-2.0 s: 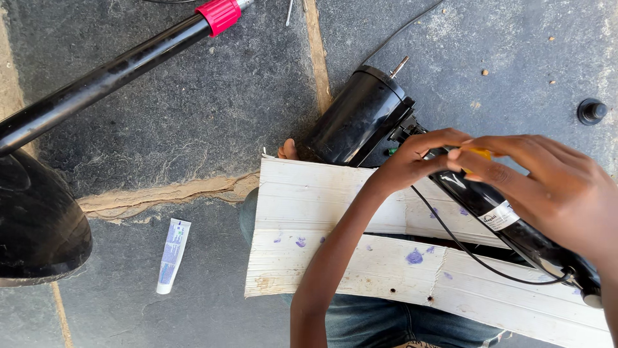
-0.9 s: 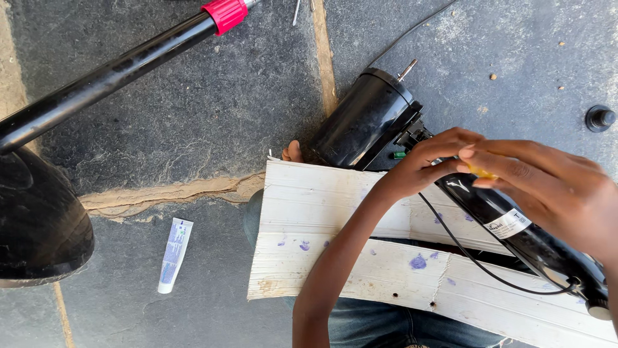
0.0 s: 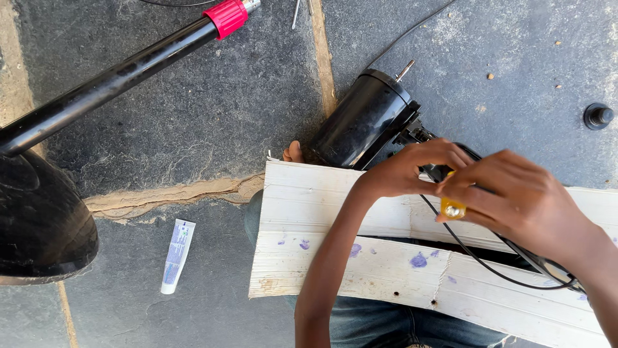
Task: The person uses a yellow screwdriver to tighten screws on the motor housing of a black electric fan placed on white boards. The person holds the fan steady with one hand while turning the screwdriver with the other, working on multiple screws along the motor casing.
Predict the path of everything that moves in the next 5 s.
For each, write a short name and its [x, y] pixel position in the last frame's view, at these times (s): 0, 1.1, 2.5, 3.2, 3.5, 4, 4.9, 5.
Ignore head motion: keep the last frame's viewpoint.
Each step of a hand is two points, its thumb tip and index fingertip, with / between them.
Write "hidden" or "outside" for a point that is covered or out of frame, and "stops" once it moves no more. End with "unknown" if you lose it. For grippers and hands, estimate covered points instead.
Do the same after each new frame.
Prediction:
yellow screwdriver: [452, 201] [437, 191] [439, 194] [447, 192] [458, 184] [459, 194] [467, 188] [469, 186]
left hand: [447, 200]/[466, 178] [447, 186]/[453, 170] [448, 180]/[457, 165] [452, 181]/[465, 167] [454, 187]/[472, 167] [460, 180]/[472, 164] [471, 187]/[481, 167] [469, 190]/[475, 168]
right hand: [453, 221]/[449, 189] [461, 215]/[413, 197] [448, 215]/[416, 182] [458, 215]/[430, 181] [456, 210]/[456, 177] [457, 220]/[433, 184] [464, 210]/[449, 182] [467, 210]/[460, 183]

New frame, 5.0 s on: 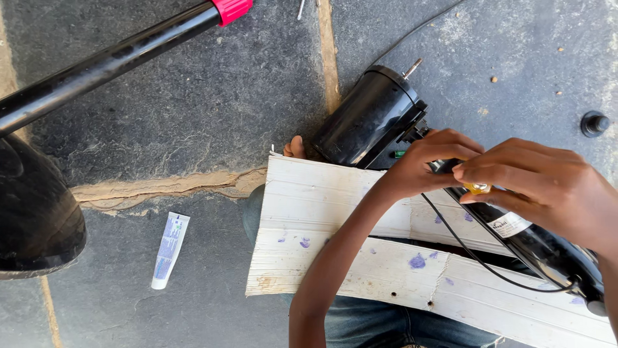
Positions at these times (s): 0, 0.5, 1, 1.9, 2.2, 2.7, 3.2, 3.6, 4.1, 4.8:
yellow screwdriver: [476, 185] [467, 179] [469, 175] [465, 179] [472, 181] [473, 170] [483, 191] [473, 183] [476, 172] [498, 197]
left hand: [473, 189]/[480, 167] [467, 184]/[471, 160] [469, 184]/[475, 158] [466, 185]/[467, 164] [464, 183]/[471, 162] [465, 180]/[469, 157] [468, 173]/[478, 166] [463, 182]/[477, 165] [472, 183]/[483, 153] [460, 196]/[451, 149]
right hand: [473, 209]/[468, 181] [464, 205]/[447, 166] [468, 196]/[473, 159] [452, 200]/[467, 165] [474, 202]/[456, 164] [465, 188]/[477, 156] [483, 215]/[455, 176] [479, 194]/[467, 160] [465, 184]/[484, 158] [481, 211]/[478, 174]

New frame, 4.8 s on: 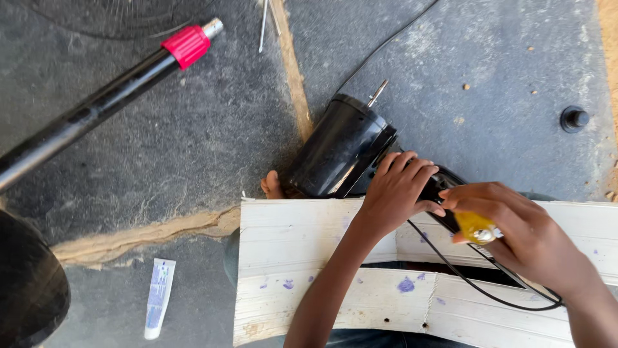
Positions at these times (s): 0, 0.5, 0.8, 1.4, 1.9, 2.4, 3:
yellow screwdriver: [476, 226] [459, 240] [456, 212] [445, 210] hidden hidden hidden
left hand: [444, 216]/[431, 167] [435, 205]/[438, 168] [439, 210]/[437, 169] [443, 208]/[437, 184] [434, 208]/[429, 192] [438, 201]/[440, 186] [439, 204]/[438, 188]
right hand: [461, 240]/[454, 206] [465, 250]/[441, 215] [454, 233]/[454, 198] [438, 228]/[448, 199] [404, 231]/[423, 245] [436, 204]/[446, 223] [418, 221]/[455, 241]

